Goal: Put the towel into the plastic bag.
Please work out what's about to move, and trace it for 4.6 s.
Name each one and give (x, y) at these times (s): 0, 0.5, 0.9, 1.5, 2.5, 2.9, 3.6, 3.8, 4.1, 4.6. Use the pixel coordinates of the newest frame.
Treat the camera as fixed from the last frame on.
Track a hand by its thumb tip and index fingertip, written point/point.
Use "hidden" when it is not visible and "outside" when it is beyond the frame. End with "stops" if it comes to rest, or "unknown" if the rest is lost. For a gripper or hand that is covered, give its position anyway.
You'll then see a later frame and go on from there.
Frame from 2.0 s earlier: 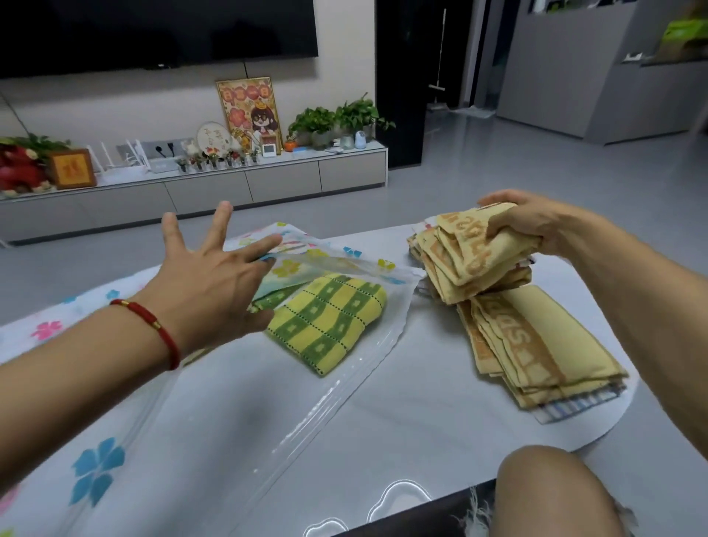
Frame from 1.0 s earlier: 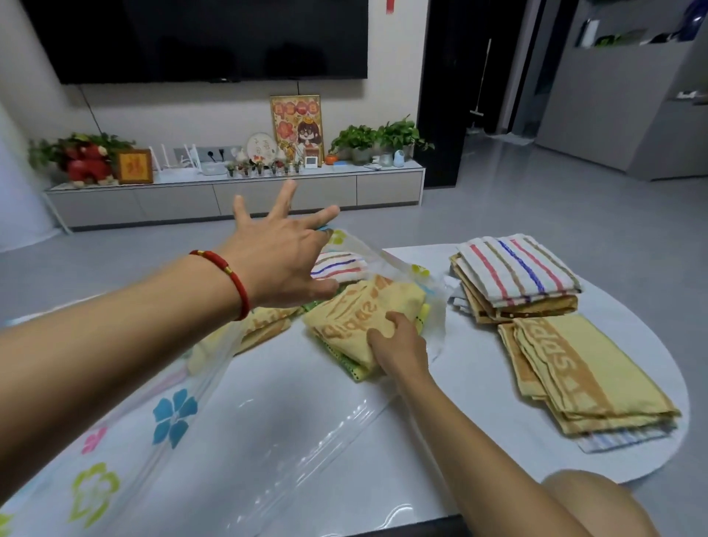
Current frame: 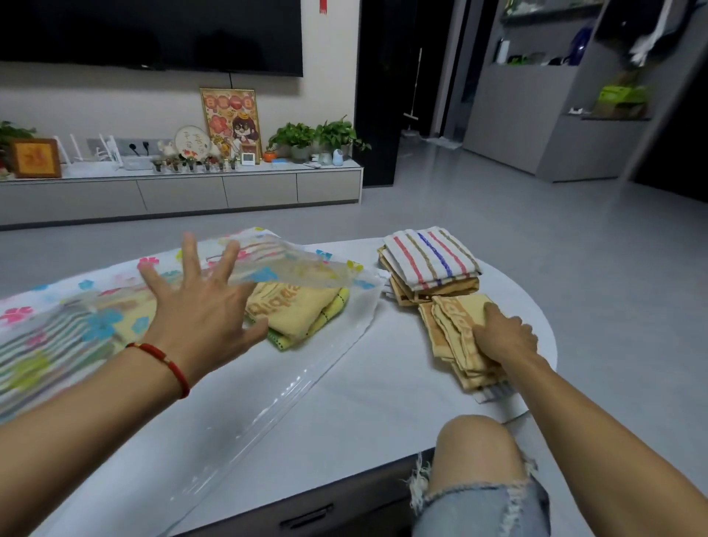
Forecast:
clear flower-print plastic bag: (166, 338) (129, 363) (131, 353) (132, 352) (157, 350) (121, 360) (121, 346) (135, 345) (164, 327) (176, 317)
yellow towel with orange lettered band: (465, 335) (449, 344) (186, 355) (193, 368) (223, 392) stops
blue striped towel: (496, 391) (496, 391) (496, 391) (496, 391) (439, 382) (213, 381) (214, 349) (219, 355) stops
left hand: (273, 318)/(257, 285) (202, 349)/(197, 296) (165, 289)/(159, 233) (177, 318)/(178, 266) (196, 361)/(188, 310) (162, 340)/(148, 287) (186, 332)/(189, 294) (229, 332)/(229, 299) (260, 316)/(249, 289) (243, 319)/(237, 291)
right hand: (478, 327)/(491, 309) (442, 319)/(425, 291) (230, 342)/(222, 320) (229, 365)/(233, 340) (441, 358)/(435, 338) (232, 373)/(228, 338) (239, 374)/(238, 357) (343, 339)/(341, 349) (441, 262)/(446, 248) (444, 257)/(450, 236)

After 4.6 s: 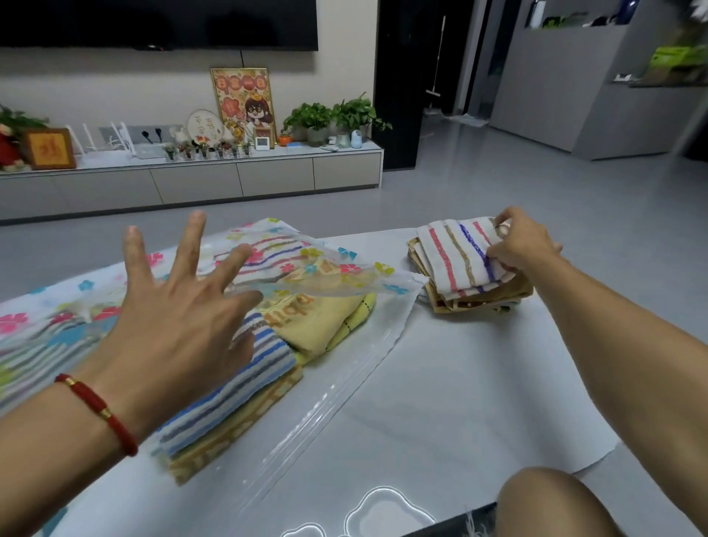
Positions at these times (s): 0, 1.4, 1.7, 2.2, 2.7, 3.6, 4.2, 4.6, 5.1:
clear flower-print plastic bag: (166, 343) (100, 388) (103, 386) (100, 387) (153, 374) (165, 369) (110, 400) (103, 408) (108, 389)
white towel with red and blue stripes: (465, 255) (47, 436) (66, 463) (94, 498) stops
mustard towel: (476, 296) (476, 296) (476, 296) (476, 296) (475, 270) (487, 278) (403, 455) outside (3, 479)
left hand: (250, 342)/(242, 306) outside/(11, 328) outside/(23, 378) (65, 493)/(89, 367) (230, 377)/(249, 308) (225, 391)/(246, 331) (76, 500)/(106, 420) outside/(57, 361) outside/(12, 344)
right hand: (489, 254)/(496, 229) outside outside/(34, 504) (160, 516)/(144, 480) (469, 294)/(465, 286) (487, 268)/(496, 238) (433, 426)/(413, 402) (352, 463)/(303, 408) outside/(44, 432)

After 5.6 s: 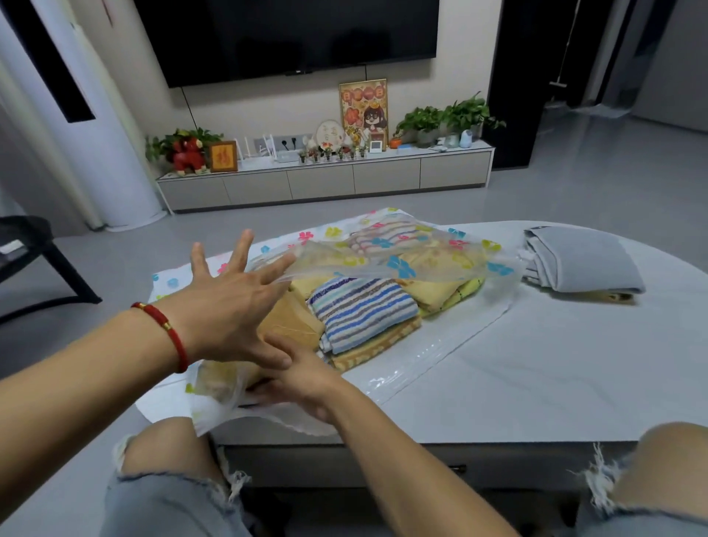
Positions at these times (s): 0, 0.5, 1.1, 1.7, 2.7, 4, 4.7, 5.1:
clear flower-print plastic bag: (332, 288) (330, 293) (370, 273) (339, 289) (320, 282) (357, 282) (323, 288) (325, 277)
grey towel: (583, 261) (583, 261) (581, 252) (626, 305) (375, 269) (394, 274) stops
small yellow towel with orange logo: (603, 297) (603, 297) (603, 297) (603, 297) (603, 297) (576, 300) (421, 345) (313, 271)
left hand: (292, 364)/(296, 275) (398, 317)/(393, 279) (443, 291)/(420, 269) (394, 325)/(402, 279) (349, 247)/(363, 197) (404, 297)/(386, 259) (286, 327)/(319, 231) (274, 327)/(305, 213)
right hand: (260, 371)/(261, 341) (535, 297)/(524, 299) (607, 267)/(620, 253) (665, 311)/(648, 265) (387, 283)/(394, 262) (596, 309)/(595, 306) (446, 338)/(428, 308) (305, 288)/(307, 262)

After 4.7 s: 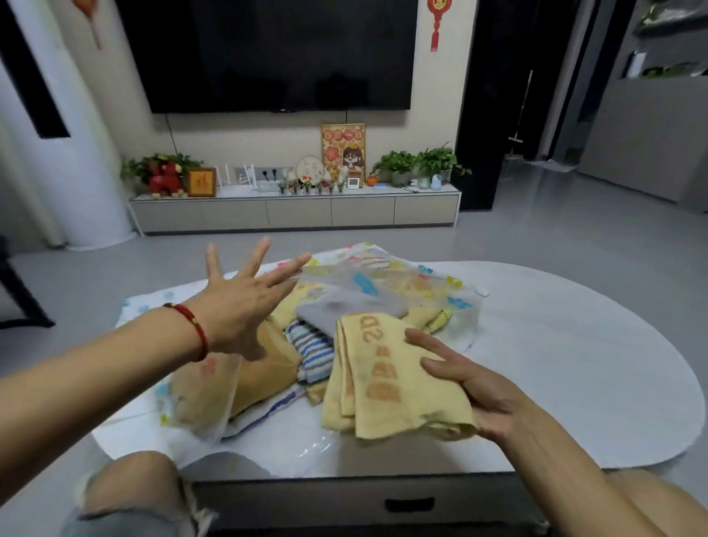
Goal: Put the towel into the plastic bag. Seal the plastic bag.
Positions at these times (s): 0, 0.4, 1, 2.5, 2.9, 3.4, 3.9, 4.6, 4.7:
clear flower-print plastic bag: (304, 321) (307, 310) (304, 320) (343, 320) (342, 321) (351, 313) (361, 316) (354, 320) (355, 321)
small yellow towel with orange logo: (393, 376) (293, 303) hidden (293, 307) stops
left hand: (267, 358)/(303, 267) (256, 357)/(291, 251) (351, 338)/(369, 292) (345, 385)/(355, 340) (355, 410)/(348, 399) (551, 380)/(534, 358) (545, 371)/(540, 359) (466, 402)/(480, 365) (451, 398)/(477, 365)
right hand: (416, 370)/(400, 342) (285, 320)/(288, 294) (350, 375)/(362, 335) (426, 410)/(435, 379) (528, 356)/(519, 357) (534, 370)/(530, 377) (539, 372)/(545, 376) (540, 376)/(545, 398) (539, 376)/(544, 401)

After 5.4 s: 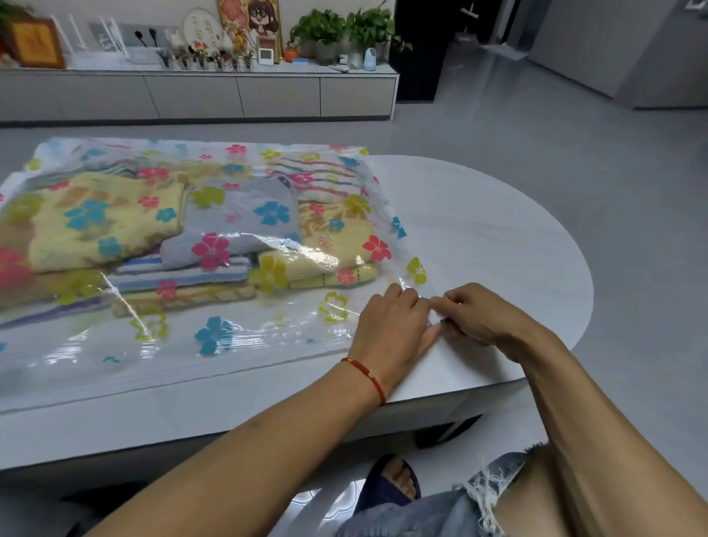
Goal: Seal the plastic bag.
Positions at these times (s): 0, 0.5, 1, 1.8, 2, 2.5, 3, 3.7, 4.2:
clear flower-print plastic bag: (183, 238) (186, 236) (180, 238) (168, 243) (170, 241) (160, 243) (160, 240) (140, 246) (150, 244)
left hand: (441, 324)/(423, 309) (413, 320)/(407, 315) (377, 314)/(370, 316) (316, 324)/(304, 323) (297, 322)/(289, 324) (208, 338)/(202, 340) (153, 347)/(155, 340) (62, 357)/(59, 351) outside
right hand: (431, 299)/(453, 323) (436, 293)/(458, 315) (416, 291)/(418, 322) (344, 327)/(339, 294) (344, 327)/(338, 322) (333, 334)/(329, 314) (279, 348)/(255, 328) (147, 347)/(141, 354) (159, 357)/(149, 349)

